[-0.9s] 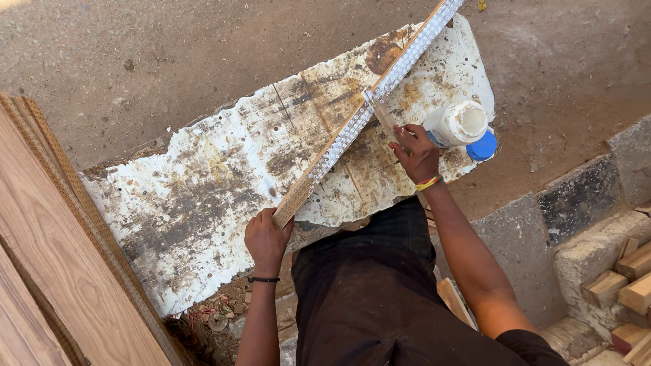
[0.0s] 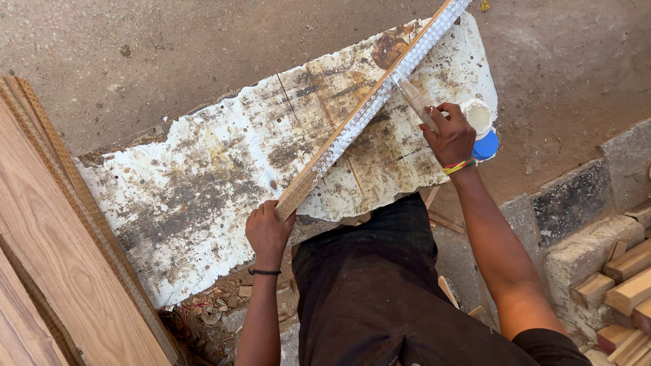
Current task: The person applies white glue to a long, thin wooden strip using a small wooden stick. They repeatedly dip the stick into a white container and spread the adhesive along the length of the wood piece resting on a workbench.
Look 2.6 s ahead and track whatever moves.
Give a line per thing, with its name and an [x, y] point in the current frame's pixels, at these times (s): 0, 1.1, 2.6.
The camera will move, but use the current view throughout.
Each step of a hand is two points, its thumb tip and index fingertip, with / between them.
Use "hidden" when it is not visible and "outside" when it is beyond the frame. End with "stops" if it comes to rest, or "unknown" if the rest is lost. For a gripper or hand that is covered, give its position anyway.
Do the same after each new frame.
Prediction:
small wooden glue stick: [417, 104] [401, 109] [353, 173]
right hand: [422, 126]/[428, 110] [409, 134]/[416, 116] [363, 196]/[366, 177]

